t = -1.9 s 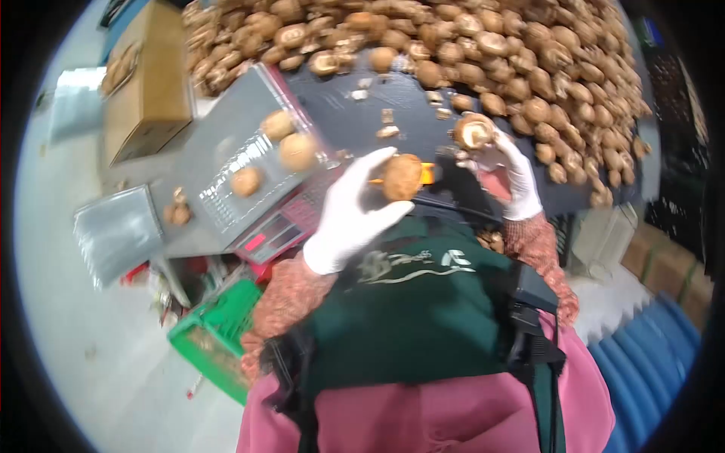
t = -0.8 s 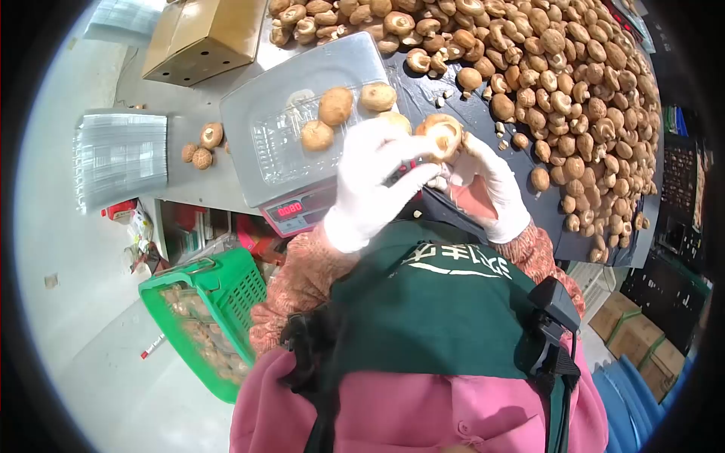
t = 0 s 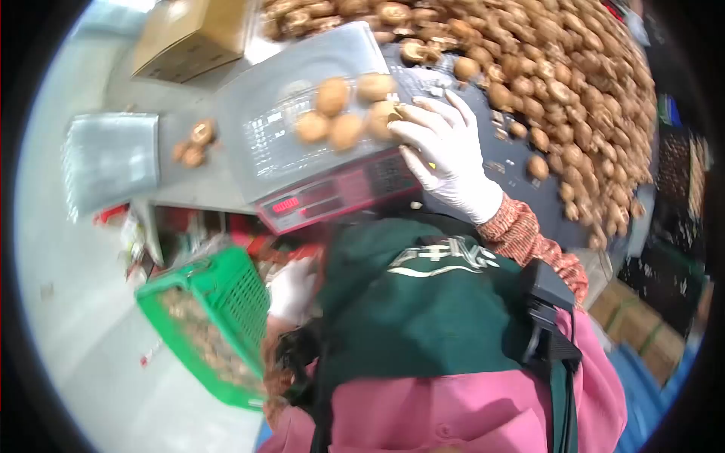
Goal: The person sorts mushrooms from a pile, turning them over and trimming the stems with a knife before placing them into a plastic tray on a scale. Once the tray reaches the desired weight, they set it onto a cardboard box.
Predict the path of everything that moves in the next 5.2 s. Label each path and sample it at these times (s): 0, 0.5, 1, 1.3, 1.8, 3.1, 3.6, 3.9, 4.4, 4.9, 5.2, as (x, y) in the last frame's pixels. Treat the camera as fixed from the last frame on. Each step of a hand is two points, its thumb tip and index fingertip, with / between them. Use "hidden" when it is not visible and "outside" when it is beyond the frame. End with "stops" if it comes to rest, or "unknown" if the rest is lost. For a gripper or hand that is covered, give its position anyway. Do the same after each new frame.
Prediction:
brown mushroom: (538, 168) (544, 170) (561, 180) (545, 178) (537, 171) (288, 115) stops
brown mushroom: hidden (575, 156) (575, 156) (577, 156) (577, 165) (269, 149) stops
brown mushroom: hidden hidden hidden hidden hidden hidden hidden hidden (609, 252) (618, 249) (625, 248)
mushroom with cracked cap: hidden hidden hidden hidden hidden hidden hidden hidden (600, 250) (607, 254) (613, 257)
left hand: (311, 271)/(310, 271) (389, 206)/(393, 182) (539, 203)/(542, 155) (533, 192)/(524, 160) (529, 189)/(521, 151) (256, 159)/(234, 141) (516, 168)/(535, 149) (553, 229)/(574, 214) (488, 188)/(509, 167) (511, 185)/(530, 164) (548, 198)/(563, 182)
right hand: (405, 144)/(395, 127) (533, 173)/(557, 169) (569, 183)/(546, 173) (568, 165)/(588, 162) (599, 179)/(582, 162) (504, 150)/(500, 135) (506, 246)/(510, 237) (518, 254)/(517, 244) (589, 248)/(607, 260) (593, 232)/(607, 234) (627, 256)/(625, 245)

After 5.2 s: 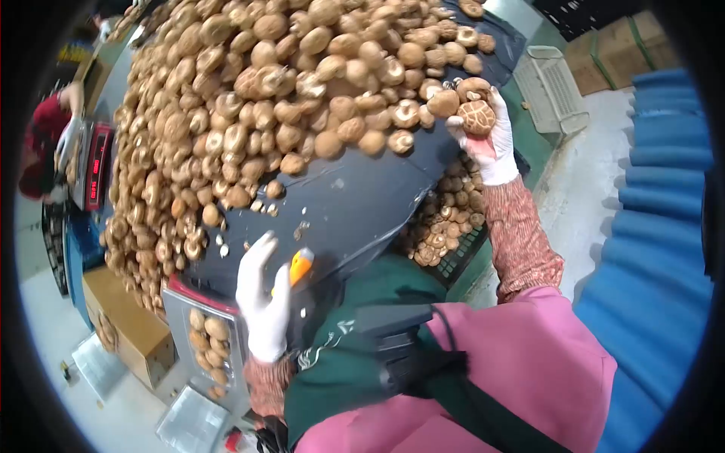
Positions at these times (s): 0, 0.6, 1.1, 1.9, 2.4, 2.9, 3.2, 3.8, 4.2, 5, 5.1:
brown mushroom: (443, 102) (247, 307) (219, 385) (204, 365) stops
brown mushroom: (473, 88) (260, 241) (261, 261) (237, 334) (225, 360) (220, 376) (222, 367) stops
mushroom with cracked cap: (476, 118) (286, 271) (287, 282) (245, 340) (243, 354) (245, 335) (246, 338) (218, 379) (213, 394) (219, 385) (219, 385)
left hand: (284, 270)/(274, 244) (244, 331)/(233, 291) (228, 388)/(207, 393) (207, 381)/(190, 385) (219, 377)/(216, 354) (227, 387)/(209, 382) (233, 371)/(212, 373) (228, 392)/(208, 376) (218, 397)/(213, 396) (206, 346)/(186, 343) (206, 342)/(186, 340)
right hand: (490, 88)/(472, 84) (281, 220)/(242, 246) (268, 259)/(257, 257) (245, 347)/(221, 331) (239, 365)/(214, 332) (215, 312)/(217, 326) (212, 311)/(213, 327) (200, 362)/(209, 350) (205, 342)/(211, 332) (210, 340)/(212, 328) (217, 328)/(219, 316)

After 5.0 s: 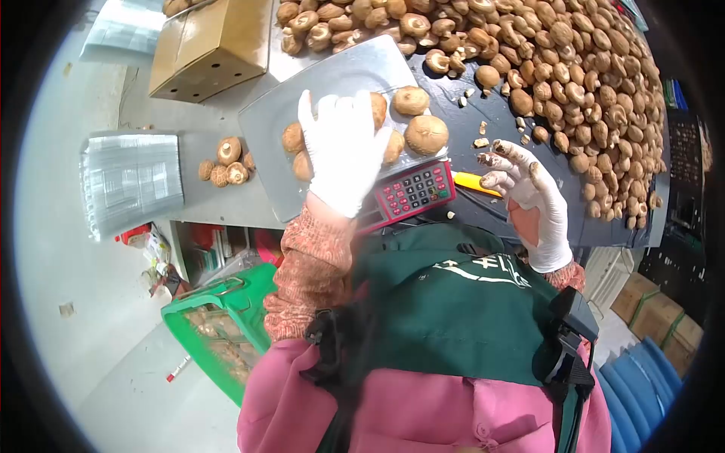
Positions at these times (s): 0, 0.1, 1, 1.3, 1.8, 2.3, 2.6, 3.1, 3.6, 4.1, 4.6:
large brown mushroom: hidden hidden hidden hidden hidden (518, 136) (504, 154) (486, 180) (508, 149) (449, 120) (399, 129)
left hand: (384, 130)/(370, 97) (385, 127)/(370, 95) (364, 131)/(353, 113) (365, 137)/(356, 118) (240, 152)/(231, 128) (270, 199)/(251, 179) (467, 200)/(456, 154) (459, 160)/(490, 174) (450, 165)/(489, 200) (411, 210)/(435, 203) (295, 227)/(314, 206)
right hand: (536, 163)/(497, 146) (546, 167)/(509, 150) (534, 168)/(518, 157) (555, 158)/(548, 147) (570, 95)/(576, 84) (542, 138)/(519, 129) (535, 151)/(504, 147) (534, 182)/(512, 154) (536, 147)/(498, 144) (447, 148)/(462, 98) (484, 112)/(482, 86)

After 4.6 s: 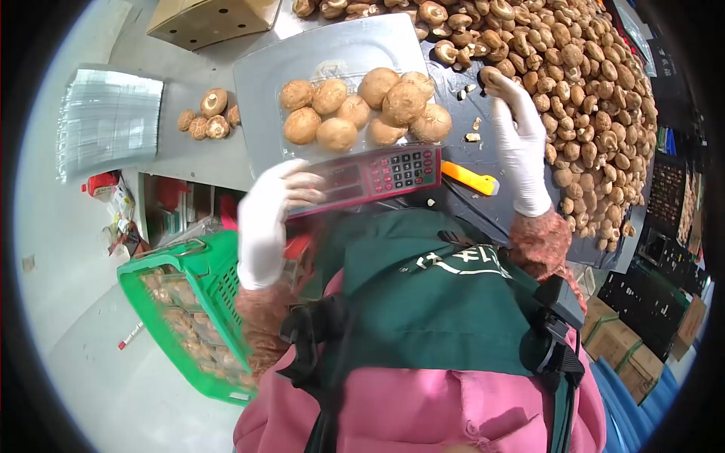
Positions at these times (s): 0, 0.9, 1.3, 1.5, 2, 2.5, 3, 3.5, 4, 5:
brown mushroom: (378, 86) (368, 83) outside outside hidden hidden hidden hidden hidden hidden
brown mushroom: (353, 111) (345, 108) (253, 28) outside outside outside outside outside outside outside
brown mushroom: (330, 96) (321, 92) (232, 21) outside outside outside outside outside outside outside
brown mushroom: (301, 126) (293, 123) (209, 53) (184, 18) outside outside outside outside outside outside
brown mushroom: (297, 94) (290, 92) (209, 30) outside outside stops
brown mushroom: (336, 134) (328, 131) (235, 50) (203, 13) outside outside outside outside outside outside
large brown mushroom: (403, 102) (395, 100) (300, 10) outside outside outside outside outside outside outside
clear plastic tray: (362, 113) (353, 112) (268, 23) outside outside outside outside outside outside outside
clear plastic tray: hidden hidden hidden hidden hidden (87, 120) (340, 101) (351, 131) stops
left hand: (278, 181)/(301, 165) (278, 145)/(276, 140) (190, 73)/(191, 70) (164, 32)/(166, 30) (79, 131)/(67, 136) (77, 148)/(68, 156) (288, 140)/(288, 138) (245, 8)/outside outside outside
right hand: (492, 103)/(494, 79) (441, 125)/(439, 117) (342, 6)/(342, 4) outside outside (529, 89)/(507, 77) (525, 123)/(505, 111) (460, 48)/(449, 45) (445, 34)/(438, 36) (442, 35)/(433, 32)

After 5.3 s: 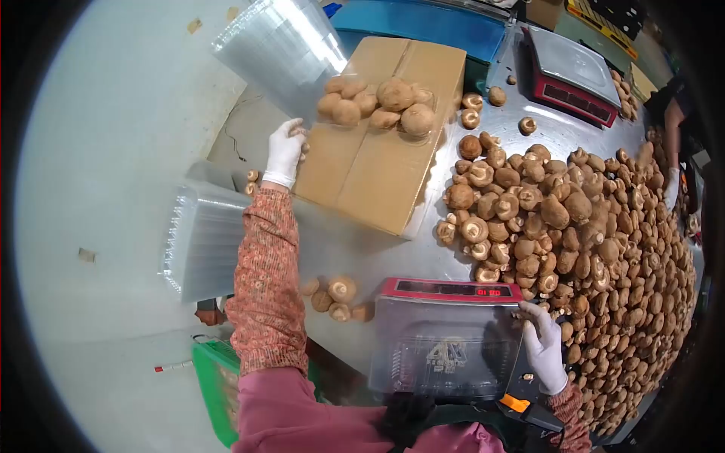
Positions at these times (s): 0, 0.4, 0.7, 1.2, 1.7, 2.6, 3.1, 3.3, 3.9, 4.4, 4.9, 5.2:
brown mushroom: (365, 103) (363, 110) (345, 151) (340, 146) (334, 140) (438, 357) hidden hidden hidden hidden hidden hidden
brown mushroom: (353, 87) (346, 97) (332, 139) stops
brown mushroom: (330, 104) (325, 118) (308, 155) stops
brown mushroom: (336, 86) (327, 97) (314, 131) stops
brown mushroom: (346, 112) (346, 123) (326, 167) stops
large brown mushroom: (394, 94) (395, 101) (377, 148) stops
brown mushroom: (564, 331) (564, 331) (564, 331) (564, 331) (564, 331) (564, 331) (564, 331) (564, 331) (584, 328) (444, 241) (331, 172) (328, 184)
clear plastic tray: (377, 106) (374, 113) (361, 155) stops
left hand: (303, 133)/(300, 118) (311, 133)/(314, 123) (291, 165)/(282, 147) (337, 161)/(345, 135) (336, 158)/(335, 124) (443, 370)/(450, 343) (459, 350)/(433, 366) (476, 361)/(450, 378) (476, 364)/(459, 380) (439, 371)/(432, 382) (390, 374)/(390, 386) (393, 389)/(392, 401)
right hand: (526, 324)/(522, 307) (477, 315)/(472, 297) (486, 311)/(481, 294) (490, 310)/(486, 294) (497, 312)/(492, 298) (548, 307)/(551, 299) (539, 343)/(540, 342) (562, 352)/(562, 350) (598, 335)/(587, 328) (449, 262)/(458, 226) (336, 163)/(329, 142) (510, 275)/(507, 248)

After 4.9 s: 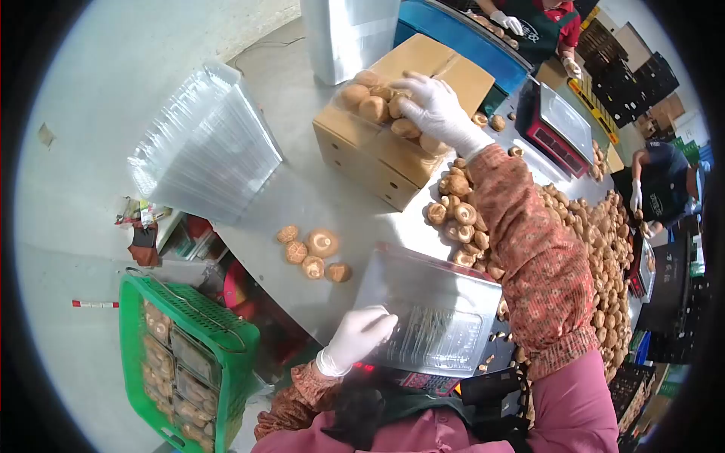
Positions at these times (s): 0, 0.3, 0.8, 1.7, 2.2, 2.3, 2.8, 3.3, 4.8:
brown mushroom: hidden hidden (468, 397) (493, 452) hidden hidden hidden hidden hidden
brown mushroom: hidden hidden hidden (529, 397) (529, 397) (530, 396) (534, 413) (525, 424) (511, 422)
yellow utility knife: (466, 388) (466, 388) (466, 388) (466, 388) (466, 388) (466, 388) (466, 388) (466, 388) (495, 423)
left hand: (389, 320)/(387, 335) (393, 336)/(391, 350) (466, 411)/(476, 374) (475, 397)/(494, 388) (442, 371)/(453, 364) (447, 376)/(460, 368) (515, 412)/(523, 403) (527, 437)/(533, 419) (511, 437)/(519, 411)
right hand: (402, 102)/(397, 85) (524, 218)/(520, 202) (495, 409)/(497, 383) outside/(500, 447) (523, 416)/(534, 411) (522, 404)/(537, 399) (539, 419)/(533, 412) (528, 428)/(522, 419) (499, 427)/(507, 424)

